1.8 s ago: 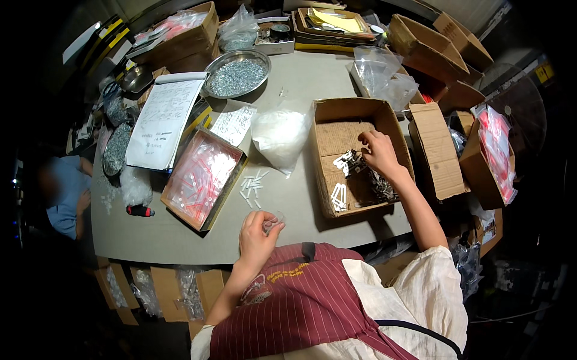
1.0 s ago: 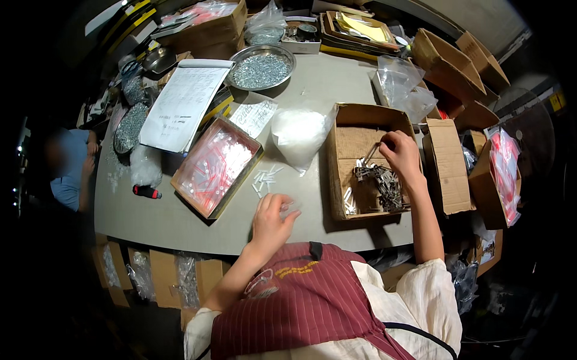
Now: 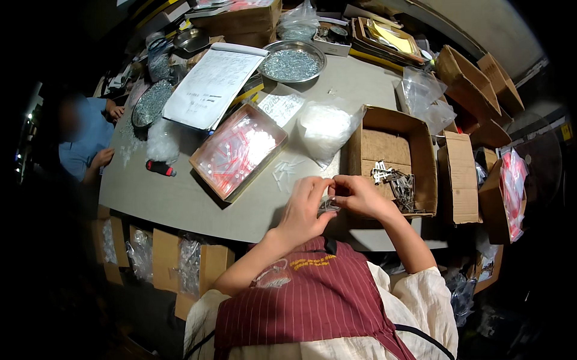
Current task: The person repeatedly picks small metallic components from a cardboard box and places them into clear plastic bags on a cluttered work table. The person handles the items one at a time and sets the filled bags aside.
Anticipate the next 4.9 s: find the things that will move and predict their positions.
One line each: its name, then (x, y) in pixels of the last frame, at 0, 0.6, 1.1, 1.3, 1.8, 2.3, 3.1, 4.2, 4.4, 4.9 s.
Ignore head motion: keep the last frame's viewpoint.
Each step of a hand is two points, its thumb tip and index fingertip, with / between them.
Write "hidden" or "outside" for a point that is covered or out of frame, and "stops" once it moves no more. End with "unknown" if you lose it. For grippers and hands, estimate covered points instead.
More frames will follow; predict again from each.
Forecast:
small clear zip bag: (328, 203) (274, 215) (275, 213) (274, 213) (276, 208) (271, 204) (186, 225) hidden hidden hidden
small clear zip bag: hidden hidden hidden hidden hidden hidden hidden (261, 196) (273, 211) (279, 204)
slotted metal bracket: (329, 207) (275, 216) (276, 214) (274, 215) (276, 210) (270, 212) (188, 229) hidden hidden hidden
white plastic wall plugs: hidden hidden (284, 179) (285, 190) (280, 199) hidden hidden hidden hidden hidden
left hand: (329, 210)/(331, 183) (285, 212)/(280, 211) (286, 213)/(281, 209) (285, 216)/(281, 206) (285, 211)/(286, 200) (260, 195)/(262, 195) (174, 226)/(177, 224) (258, 201)/(261, 196) (271, 209)/(271, 208) (282, 205)/(276, 203)
right hand: (334, 199)/(335, 191) (293, 185)/(300, 179) (286, 190)/(290, 185) (287, 198)/(288, 190) (293, 210)/(286, 202) (282, 192)/(282, 184) (233, 178)/(236, 173) (294, 168)/(295, 162) (295, 181)/(302, 176) (303, 182)/(306, 176)

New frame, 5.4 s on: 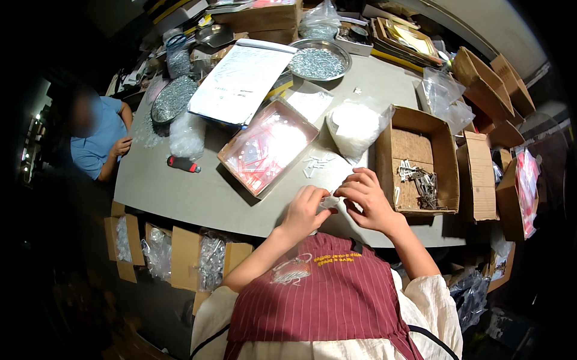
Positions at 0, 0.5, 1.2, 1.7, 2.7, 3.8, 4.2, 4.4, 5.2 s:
small clear zip bag: (328, 203) (338, 211) (329, 211) (333, 207) (339, 196) (208, 249) hidden hidden hidden
small clear zip bag: hidden hidden hidden hidden hidden hidden (281, 159) (277, 200) (291, 224)
slotted metal bracket: hidden hidden (404, 166) (408, 167) (340, 201) hidden hidden hidden hidden
left hand: (327, 210)/(328, 195) (340, 212)/(340, 202) (333, 211)/(332, 205) (339, 209)/(337, 202) (331, 199)/(334, 190) (203, 245)/(205, 245) (222, 215)/(218, 208) (262, 198)/(260, 187) (291, 214)/(290, 212)
right hand: (349, 205)/(337, 195) (372, 207)/(364, 194) (408, 174)/(409, 171) (409, 169)/(409, 167) (353, 198)/(351, 189) (265, 144)/(276, 139) (285, 153)/(280, 149) (293, 194)/(287, 191) (327, 177)/(329, 172)

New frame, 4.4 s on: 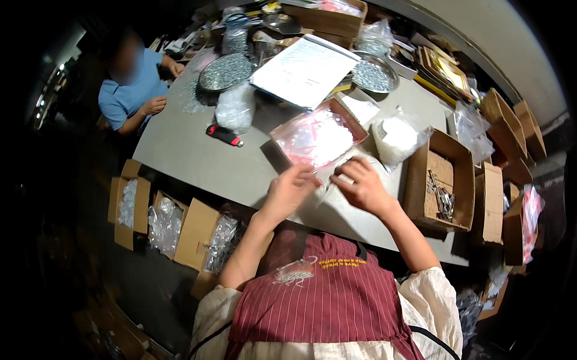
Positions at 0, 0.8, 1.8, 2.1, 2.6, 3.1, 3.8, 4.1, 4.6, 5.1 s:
small clear zip bag: (325, 186) (327, 214) (382, 207) (380, 211) (366, 207) (362, 206) stops
white plastic wall plugs: hidden (360, 168) (389, 204) hidden hidden hidden hidden hidden hidden hidden
left hand: (311, 182)/(309, 172) (330, 204)/(328, 203) (379, 212)/(386, 197) (382, 205)/(391, 191) (372, 210)/(370, 204) (369, 209)/(365, 204) stops
right hand: (340, 184)/(337, 180) (360, 179)/(362, 176) (400, 215)/(395, 203) (394, 231)/(383, 213) (407, 221)/(415, 215) (418, 200)/(423, 197) (432, 194)/(432, 187) (437, 194)/(436, 187) (407, 196)/(409, 187) (406, 202)/(404, 200)

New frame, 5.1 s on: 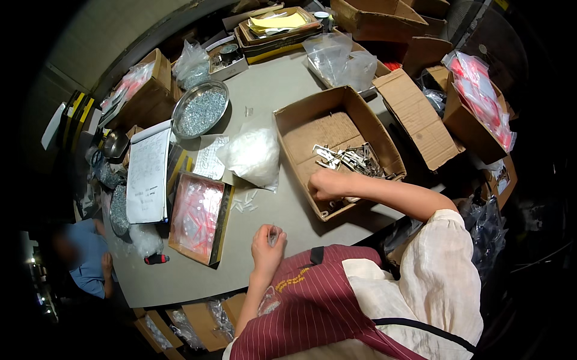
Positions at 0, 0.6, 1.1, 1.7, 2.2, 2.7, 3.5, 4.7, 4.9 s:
small clear zip bag: (273, 238) (277, 231) (280, 229) (226, 249) (198, 289) hidden hidden hidden hidden
small clear zip bag: hidden hidden hidden hidden hidden (197, 223) (229, 253) (263, 247) (274, 243)
slotted metal bracket: hidden (307, 163) (280, 231) (231, 254) (201, 294) hidden hidden hidden hidden
left hand: (282, 235)/(276, 234) (292, 230)/(285, 222) (292, 229)/(288, 220) (216, 245)/(216, 240) (188, 295)/(190, 294) (204, 298)/(200, 294) (233, 261)/(235, 254) (269, 251)/(263, 246) (277, 250)/(269, 246)
right hand: (316, 196)/(316, 193) (310, 168)/(312, 163) (295, 233)/(283, 227) (226, 244)/(224, 230) (204, 261)/(202, 255) (206, 218)/(201, 217) (259, 204)/(257, 202) (278, 225)/(278, 220) (285, 232)/(283, 227)

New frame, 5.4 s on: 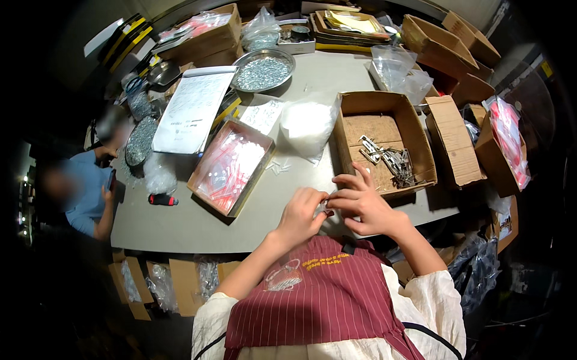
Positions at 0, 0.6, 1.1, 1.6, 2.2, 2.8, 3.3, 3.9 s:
small clear zip bag: (325, 208) (320, 200) (314, 198) (313, 204) (309, 206) (306, 206) (310, 197) (317, 196)
slotted metal bracket: hidden hidden hidden hidden hidden hidden (367, 144) (316, 193)
left hand: (324, 212)/(326, 197) (325, 203)/(321, 198) (320, 201)/(315, 195) (319, 205)/(315, 201) (316, 205)/(313, 201) (312, 207)/(309, 203) (318, 196)/(313, 190) (328, 199)/(325, 187)
right hand: (349, 218)/(333, 205) (374, 154)/(372, 147) (360, 149)/(362, 148) (373, 164)/(372, 159) (372, 154)/(369, 152) (366, 158)/(365, 153) (367, 142)/(368, 138) (328, 194)/(320, 180)

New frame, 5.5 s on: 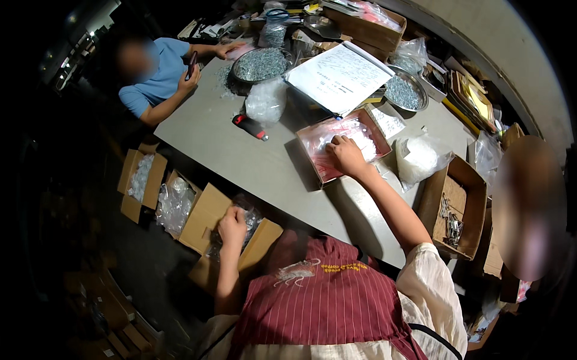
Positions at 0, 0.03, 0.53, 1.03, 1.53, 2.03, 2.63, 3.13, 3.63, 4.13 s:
small clear zip bag: hidden hidden (332, 182) (339, 210) (352, 216) (373, 222) (382, 230) (379, 218) (374, 221) (391, 220)
slotted metal bracket: hidden hidden hidden hidden hidden hidden (437, 228) (437, 228) (436, 221) (456, 204)
white plastic wall plugs: hidden hidden hidden (386, 183) (380, 195) (379, 219) hidden hidden hidden hidden
left hand: (242, 212)/(239, 211) (243, 211)/(241, 210) (322, 193)/(325, 183) (342, 214)/(331, 215) (354, 215)/(348, 214) (370, 228)/(369, 218) (385, 226)/(392, 215) (382, 224)/(383, 215) (378, 228)/(378, 219) (394, 226)/(394, 217)
right hand: (333, 153)/(330, 147) (335, 154)/(331, 147) (352, 183)/(347, 177) (383, 187)/(388, 186) (387, 200)/(389, 196) (385, 222)/(388, 215) (393, 253)/(384, 233) (440, 216)/(439, 213) (423, 238)/(421, 233) (440, 212)/(440, 210)

